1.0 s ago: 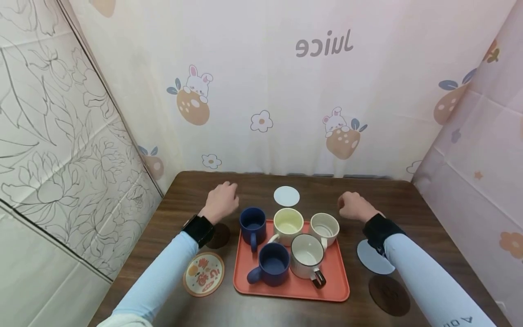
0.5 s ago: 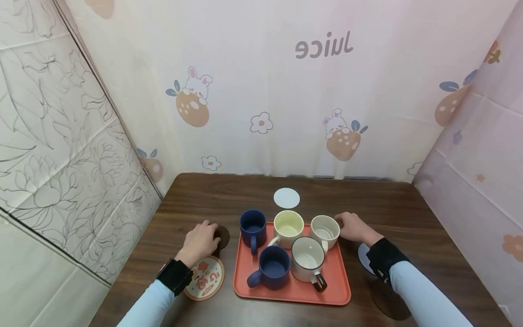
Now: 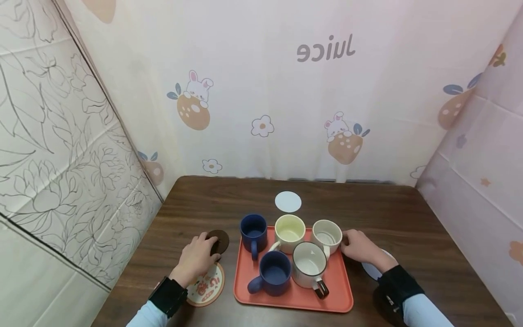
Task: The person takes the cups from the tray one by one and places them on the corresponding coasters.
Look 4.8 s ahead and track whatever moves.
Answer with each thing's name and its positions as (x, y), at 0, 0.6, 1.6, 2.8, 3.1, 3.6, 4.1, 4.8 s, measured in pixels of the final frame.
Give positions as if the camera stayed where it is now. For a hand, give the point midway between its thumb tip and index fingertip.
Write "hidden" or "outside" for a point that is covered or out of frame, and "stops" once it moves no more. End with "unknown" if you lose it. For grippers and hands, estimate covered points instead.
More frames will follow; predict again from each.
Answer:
small dark brown coaster: (216, 242) (218, 239) (220, 237) (231, 226) (235, 222) (237, 221) (241, 217) (248, 210)
left hand: (225, 249) (226, 247) (226, 254) (234, 246) (239, 244) (238, 241) (242, 237) (248, 229)
right hand: (346, 246) (345, 252) (349, 259) stops

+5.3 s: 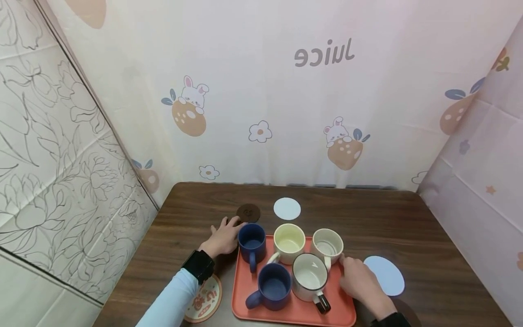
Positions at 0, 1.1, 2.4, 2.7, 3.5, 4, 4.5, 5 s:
light blue round coaster: (383, 275) (383, 275) (383, 276) (383, 276) (379, 273) (376, 270) (372, 262) (368, 257)
left hand: (251, 232) (256, 228) (241, 252) (244, 261) stops
right hand: (351, 271) (350, 270) (386, 275) (389, 282) (386, 283) (387, 283) (384, 275) (381, 270)

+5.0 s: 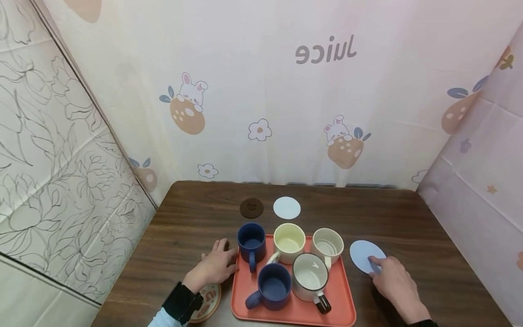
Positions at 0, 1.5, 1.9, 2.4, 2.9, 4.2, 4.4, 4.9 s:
light blue round coaster: (369, 257) (359, 243) (356, 240) (351, 234) (344, 226) (329, 214) (329, 212) (326, 210)
right hand: (381, 269) (373, 255) (371, 252) (366, 245) (358, 237) (343, 223) (342, 222) (340, 220)

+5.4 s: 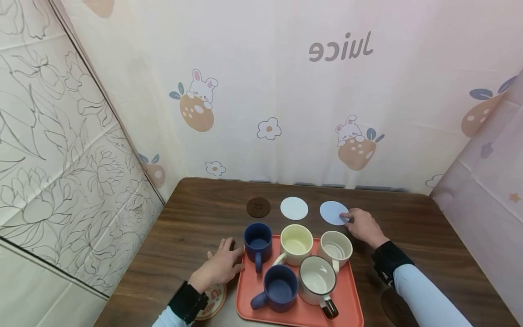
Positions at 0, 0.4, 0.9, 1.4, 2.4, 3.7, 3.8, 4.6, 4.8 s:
large dark brown coaster: (401, 308) (401, 308) (401, 308) (401, 308) (395, 295) (388, 281) (387, 278) (385, 274) (385, 271)
right hand: (353, 223) (379, 247) (399, 298) (395, 317) (391, 313) (399, 315) (398, 314) (399, 306) (398, 304)

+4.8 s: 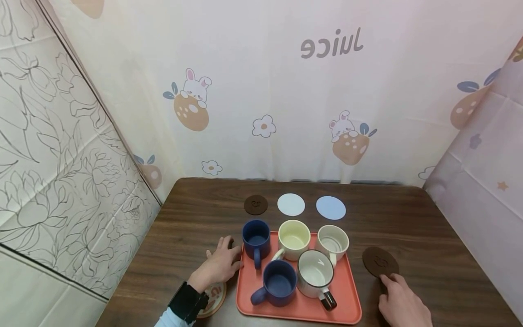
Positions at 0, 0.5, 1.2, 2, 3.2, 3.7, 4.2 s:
large dark brown coaster: (381, 263) (379, 260) (376, 251) (373, 237) (370, 223) (369, 218) (368, 213)
right hand: (395, 294) (392, 288) (392, 276) (389, 261) (384, 244) (384, 236) (385, 231)

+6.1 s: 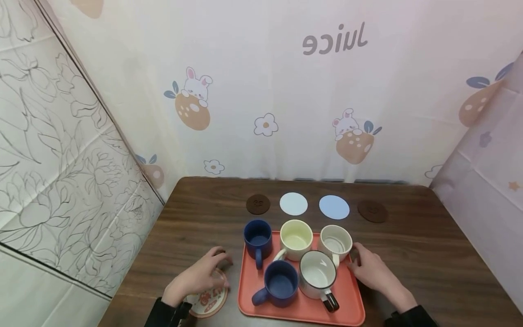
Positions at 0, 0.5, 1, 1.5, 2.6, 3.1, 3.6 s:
printed cartoon coaster: (207, 293) (207, 291) (207, 291) (207, 291) (209, 283) (215, 270) (215, 268)
left hand: (239, 277) (223, 309) (223, 304) (228, 300) (224, 298) (226, 288) (225, 313)

